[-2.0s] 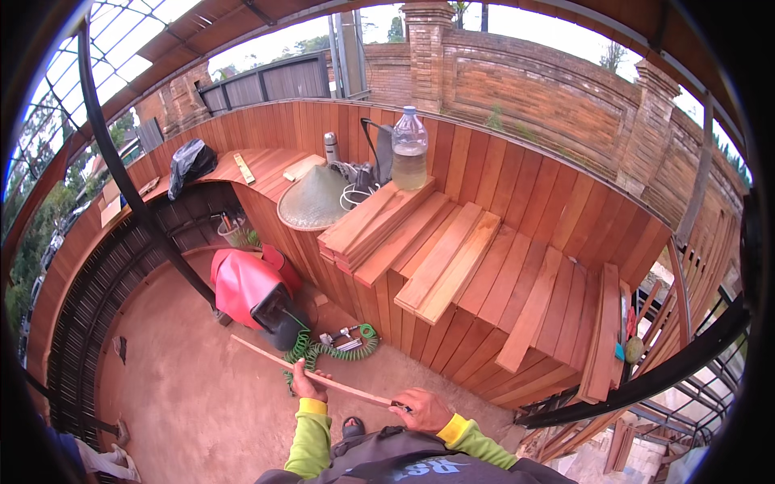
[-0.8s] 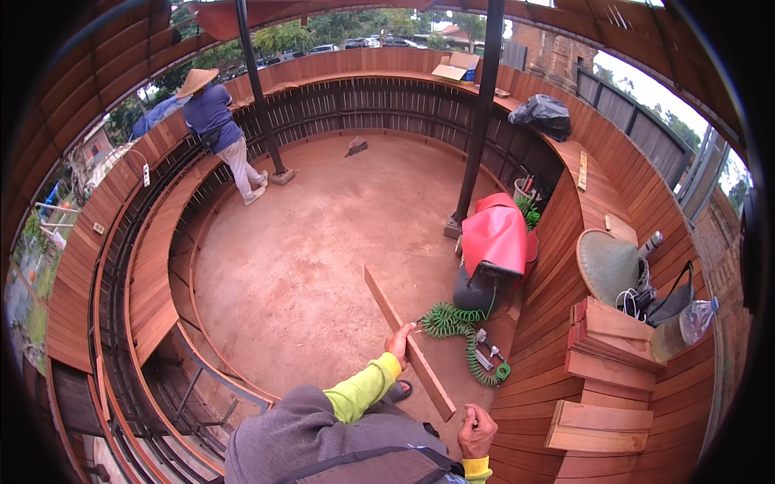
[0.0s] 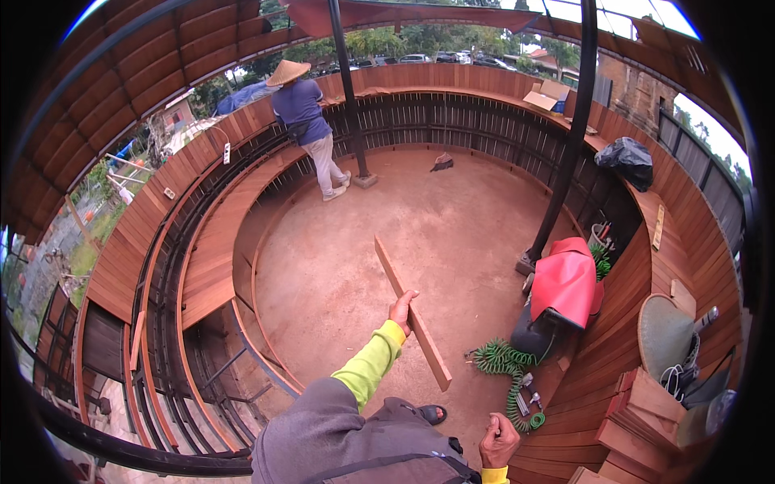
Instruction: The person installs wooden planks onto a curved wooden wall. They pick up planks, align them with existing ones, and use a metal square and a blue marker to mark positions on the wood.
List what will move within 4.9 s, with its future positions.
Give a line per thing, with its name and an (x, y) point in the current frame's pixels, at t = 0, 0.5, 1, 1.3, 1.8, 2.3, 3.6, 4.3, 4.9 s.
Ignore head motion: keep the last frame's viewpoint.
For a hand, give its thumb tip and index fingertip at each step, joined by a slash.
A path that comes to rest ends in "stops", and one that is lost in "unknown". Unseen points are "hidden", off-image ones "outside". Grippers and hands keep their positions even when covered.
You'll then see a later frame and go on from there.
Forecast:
reddish-brown wooden plank: (413, 315) (427, 353) (460, 366) (492, 396) (557, 447) (572, 462) (564, 459) outside outside
blue marker: (496, 430) (494, 434) hidden hidden hidden hidden outside outside outside
left hand: (414, 292)/(410, 297) (431, 332)/(426, 336) (460, 336)/(451, 349) (501, 363)/(487, 371) (568, 443)/(559, 438) (557, 482)/(556, 470) (512, 448)/(504, 451) outside outside
right hand: (494, 421)/(493, 417) (486, 422)/(489, 419) (469, 436)/(476, 437) (463, 465)/(470, 468) outside outside outside outside outside

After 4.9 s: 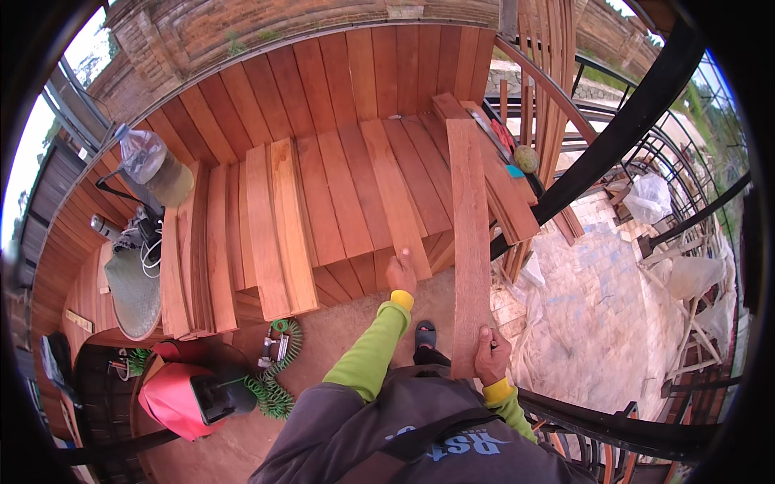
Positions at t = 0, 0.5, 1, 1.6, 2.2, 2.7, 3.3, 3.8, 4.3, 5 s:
reddish-brown wooden plank: (471, 244) (474, 218) (458, 219) (453, 229) (430, 236) (397, 213) (392, 201) (392, 195) (397, 197) (401, 203)
blue marker: (493, 342) (507, 308) (499, 309) (494, 314) (468, 306) (430, 270) (430, 280) (425, 274) (429, 274) (447, 276)
left hand: (403, 248)/(403, 264) (395, 256)/(398, 269) (398, 252)/(399, 265) (403, 249)/(404, 263) (401, 277)/(411, 287) (393, 238)/(396, 243) (383, 212)/(384, 220) (383, 205)/(383, 212) (393, 236)/(369, 223) (411, 280)/(398, 239)
right hand: (484, 329)/(480, 342) (499, 295)/(496, 308) (489, 297)/(488, 309) (481, 301)/(478, 312) (457, 294)/(455, 308) (419, 261)/(417, 273) (419, 278)/(429, 250) (418, 273)/(424, 245) (417, 271)/(429, 251) (435, 268)/(440, 264)

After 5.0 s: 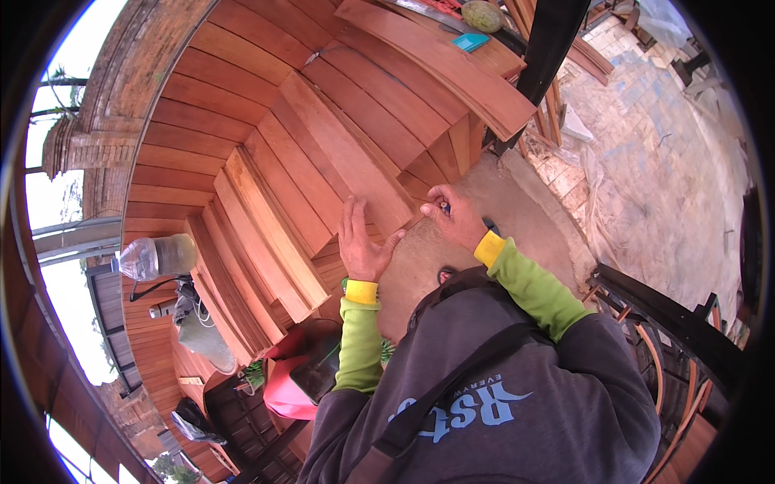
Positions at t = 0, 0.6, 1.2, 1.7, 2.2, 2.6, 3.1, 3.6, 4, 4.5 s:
blue marker: (444, 207) (461, 208) (462, 211) (460, 212) (460, 212) (460, 208) (481, 199) (488, 207) (493, 200) (495, 201)
left hand: (403, 231)/(364, 199) (408, 230)/(364, 200) (409, 231)/(364, 199) (410, 231)/(365, 200) (409, 232)/(368, 200) (411, 234)/(368, 196) (351, 143)/(320, 156) (321, 93)/(291, 110) (315, 93)/(287, 112) (314, 93)/(286, 110)
right hand: (424, 206)/(431, 194) (445, 203)/(449, 202) (446, 204)/(449, 203) (446, 204)/(447, 203) (446, 208)/(446, 207) (446, 208)/(446, 205) (466, 201)/(461, 200) (474, 203)/(469, 202) (480, 194)/(475, 194) (483, 195)/(478, 194)

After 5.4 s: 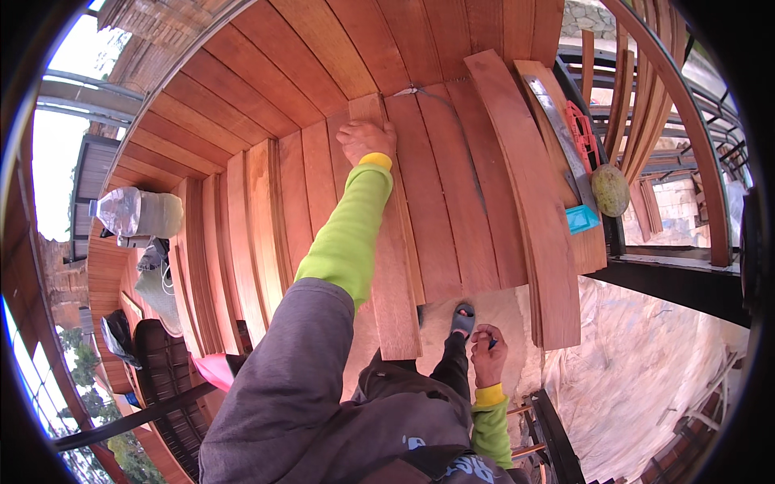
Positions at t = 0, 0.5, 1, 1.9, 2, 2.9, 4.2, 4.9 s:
reddish-brown wooden plank: (387, 227) (391, 227) (398, 227) (389, 233) (388, 238) (391, 248) (386, 239) (406, 235)
blue marker: (490, 344) (493, 339) (489, 349) (470, 359) (466, 352) (423, 260) (409, 161) (437, 100)
left hand: (387, 125)/(352, 130) (391, 124)/(357, 129) (392, 121)/(357, 125) (394, 201)/(354, 182) (392, 202)/(353, 183) (393, 191)/(356, 171) (395, 203)/(357, 182) (413, 195)/(374, 177)
right hand: (483, 332)/(477, 330) (483, 328)/(479, 325) (481, 341)/(477, 339) (488, 338)/(472, 341) (479, 333)/(469, 337) (419, 260)/(421, 258) (409, 159)/(409, 161) (430, 94)/(428, 97)

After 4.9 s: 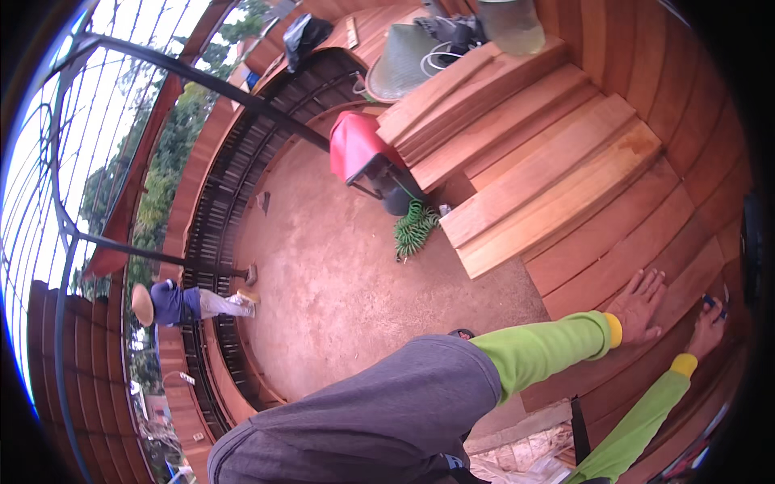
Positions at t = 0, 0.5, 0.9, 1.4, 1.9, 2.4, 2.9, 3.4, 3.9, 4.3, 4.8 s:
reddish-brown wooden plank: (618, 336) (632, 355) (611, 334) (607, 327) (616, 321) (625, 316) (622, 319) (627, 323) (611, 330) (622, 327) (600, 298)
blue marker: (714, 305) (721, 295) (610, 381) (525, 424) (687, 314) (705, 286) (580, 395) (716, 271) (587, 391) (511, 478) (521, 424)
left hand: (655, 332)/(658, 282) (664, 337)/(665, 284) (651, 319)/(655, 270) (649, 317)/(653, 265) unknown
right hand: (718, 298)/(714, 293) (728, 289)/(723, 292) (612, 378)/(611, 377) (522, 423)/(530, 422) (688, 310)/(681, 317) (709, 284)/(705, 289) (583, 392)/(582, 395) (724, 268)/(721, 274) (585, 389)/(585, 391) (520, 478)/(519, 471) (522, 413)/(524, 409)

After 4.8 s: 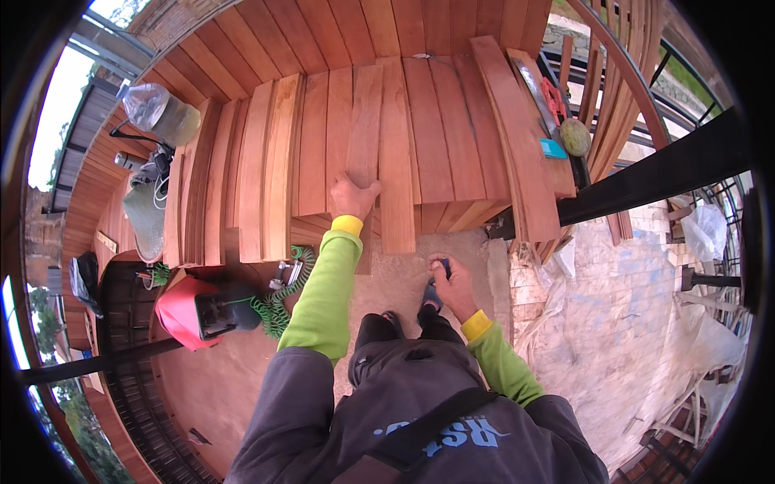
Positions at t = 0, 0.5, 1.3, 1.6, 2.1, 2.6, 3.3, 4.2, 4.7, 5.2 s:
reddish-brown wooden plank: (362, 163) (370, 155) (359, 175) (369, 169) (413, 175) (461, 188) (395, 181) (394, 151) stops
light orange wooden plank: (396, 155) (425, 149) (442, 171) (305, 131) (335, 175) (388, 144) (416, 129) stops
blue marker: (444, 269) (479, 234) (583, 292) (450, 209) (467, 247) (491, 275) (438, 238) (420, 243) stops
left hand: (380, 184)/(345, 175) (399, 183)/(366, 176) (360, 182)/(336, 143) (328, 229)/(290, 208) (371, 198)/(334, 191) (399, 144)/(370, 141) (383, 207)/(374, 199) (380, 145)/(377, 145) (381, 147)/(379, 147) (378, 154)/(369, 149)
right hand: (432, 264)/(432, 262) (457, 225)/(456, 227) (599, 267)/(570, 257) (438, 209)/(457, 209) (452, 234)/(464, 250) (480, 260)/(484, 278) (427, 230)/(431, 247) (410, 240)/(416, 228) (407, 247)/(422, 221) (402, 247)/(420, 225)

